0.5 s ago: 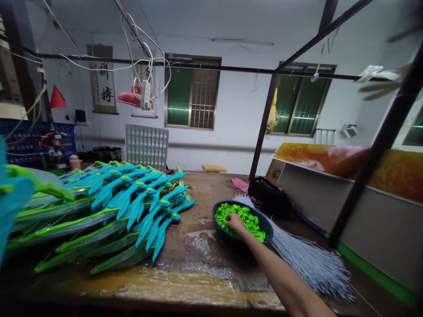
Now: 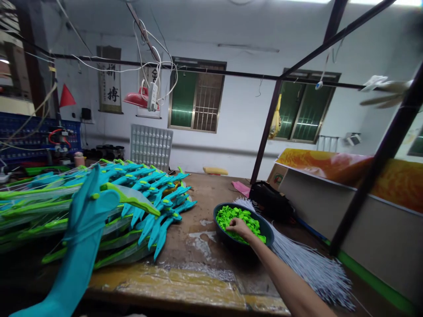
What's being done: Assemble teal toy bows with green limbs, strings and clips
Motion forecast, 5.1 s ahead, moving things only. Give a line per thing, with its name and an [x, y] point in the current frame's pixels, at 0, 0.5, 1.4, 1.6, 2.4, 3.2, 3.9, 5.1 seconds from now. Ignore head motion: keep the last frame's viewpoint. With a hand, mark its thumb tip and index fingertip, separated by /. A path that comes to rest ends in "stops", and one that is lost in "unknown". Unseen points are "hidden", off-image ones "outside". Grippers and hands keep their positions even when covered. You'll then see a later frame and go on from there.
small green clip: hidden [202, 220] outside outside outside hidden hidden outside
right hand: [226, 220]/[228, 220] [194, 224]/[201, 222] outside outside outside outside outside outside

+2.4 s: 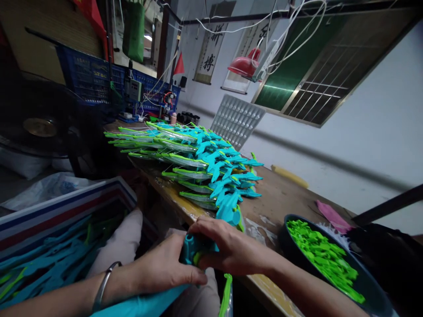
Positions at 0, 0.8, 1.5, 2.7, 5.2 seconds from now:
teal toy bow with green limbs: [190, 249] [182, 252] [183, 243] [181, 241] hidden
small green clip: [197, 258] hidden hidden [190, 253] hidden
left hand: [202, 282]/[196, 264] [190, 280]/[195, 257] [191, 268]/[192, 254] [188, 267]/[188, 255] unknown
right hand: [203, 266]/[188, 239] [203, 251]/[194, 259] [201, 242]/[200, 247] [192, 240]/[190, 246] outside

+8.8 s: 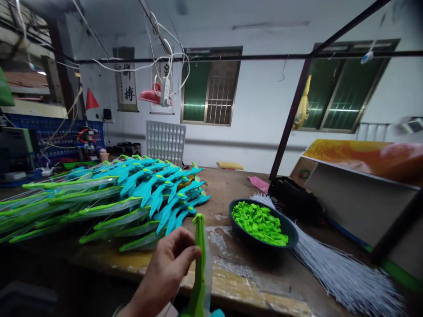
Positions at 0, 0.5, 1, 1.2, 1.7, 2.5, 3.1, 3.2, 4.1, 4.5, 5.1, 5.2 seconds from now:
teal toy bow with green limbs: [197, 295] outside outside outside outside outside outside outside outside outside outside outside
white bow string: hidden outside [184, 295] [184, 297] [165, 298] [209, 308] [234, 309] [246, 314] [225, 300] [219, 309] [209, 268] [209, 277]
left hand: [203, 246]/[193, 253] [215, 250]/[207, 273] [179, 251]/[177, 252] [167, 263]/[168, 252] [157, 262]/[158, 246] outside/[203, 310] outside outside outside outside [207, 285]/[204, 273] [211, 289]/[208, 270]

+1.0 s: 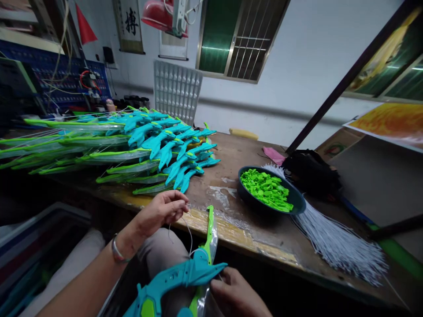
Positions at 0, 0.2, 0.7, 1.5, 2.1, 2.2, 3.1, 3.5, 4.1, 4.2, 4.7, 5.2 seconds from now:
teal toy bow with green limbs: [155, 292] [151, 298] [151, 298] [198, 267] [193, 263] [194, 264] [199, 274] [203, 267] [200, 253] [202, 252] [208, 244] [209, 243]
white bow string: [189, 233] [189, 235] [173, 235] [210, 245] [231, 249] [242, 254] [229, 246] [221, 249] [215, 219] [215, 226] [216, 247] [221, 259]
left hand: [187, 202]/[185, 202] [175, 209]/[176, 201] [166, 208]/[167, 195] [199, 280]/[203, 244] [190, 274]/[193, 252] [189, 275]/[193, 254] [214, 264]/[214, 261] [203, 260]/[203, 265] [209, 230]/[207, 220] [213, 233]/[211, 219] [221, 232]/[215, 207] [215, 233]/[214, 208]
right hand: [210, 279]/[214, 283] [235, 257]/[239, 264] [183, 246]/[183, 241] [213, 235]/[215, 244] [270, 250]/[280, 258] [290, 251]/[302, 265] [228, 248]/[214, 227] [233, 221]/[233, 215] [222, 213]/[222, 221] [220, 210]/[218, 216] [218, 206]/[214, 212] [217, 208]/[211, 211]

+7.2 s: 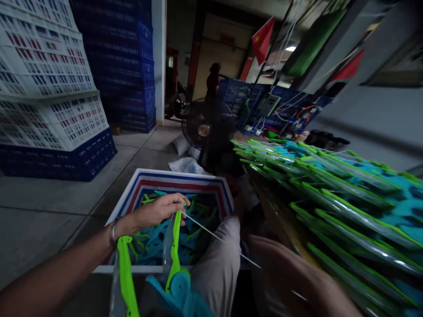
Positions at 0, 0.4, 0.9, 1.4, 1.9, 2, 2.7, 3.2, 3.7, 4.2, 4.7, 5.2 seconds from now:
teal toy bow with green limbs: [129, 295] [129, 295] [129, 295] [129, 295] [194, 267] [208, 260] [204, 252] [205, 238] [215, 227] [222, 248] [228, 249] [227, 253]
white bow string: [221, 240] [184, 213] [257, 273] [245, 287] [225, 231] [228, 229] [214, 241] [222, 234] [229, 229] [234, 224] [240, 230] [238, 243]
left hand: [186, 205]/[186, 208] [185, 206]/[181, 214] [186, 209]/[189, 209] [132, 228]/[129, 227] [190, 204]/[191, 208] [202, 211]/[203, 213] [195, 227]/[199, 235] [203, 226]/[204, 233] [211, 217]/[213, 224] [230, 223]/[226, 231] [235, 223]/[233, 235] [234, 222]/[233, 235]
right hand: [235, 236]/[237, 227] [180, 208]/[184, 219] [223, 228]/[226, 230] [236, 245]/[237, 252] [243, 225]/[232, 238] [242, 220]/[230, 235] [218, 236]/[221, 251] [220, 243]/[220, 257] [219, 237]/[206, 230] [247, 215]/[246, 224] [239, 230]/[241, 234] [238, 230]/[238, 237]

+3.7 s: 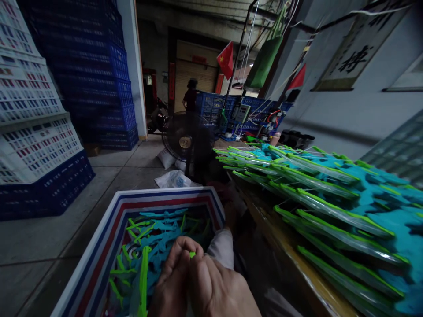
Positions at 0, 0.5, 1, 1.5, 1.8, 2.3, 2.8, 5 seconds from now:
teal toy bow with green limbs: [192, 260] [200, 289] [209, 286] [208, 292] [209, 299] [211, 305] [212, 311] hidden
white bow string: [207, 259] [214, 250] [222, 256] [220, 274] [224, 281] [230, 295] hidden hidden
left hand: [187, 248]/[192, 254] [208, 252]/[208, 259] [215, 248]/[216, 262] [214, 248]/[216, 263] [218, 247]/[216, 268] [219, 252]/[218, 270] [217, 256]/[218, 273] unknown
right hand: [198, 272]/[184, 265] [226, 236]/[227, 247] [219, 257]/[225, 259] [218, 258]/[220, 265] [225, 261]/[223, 280] [224, 256]/[225, 270] [226, 266]/[218, 273] unknown

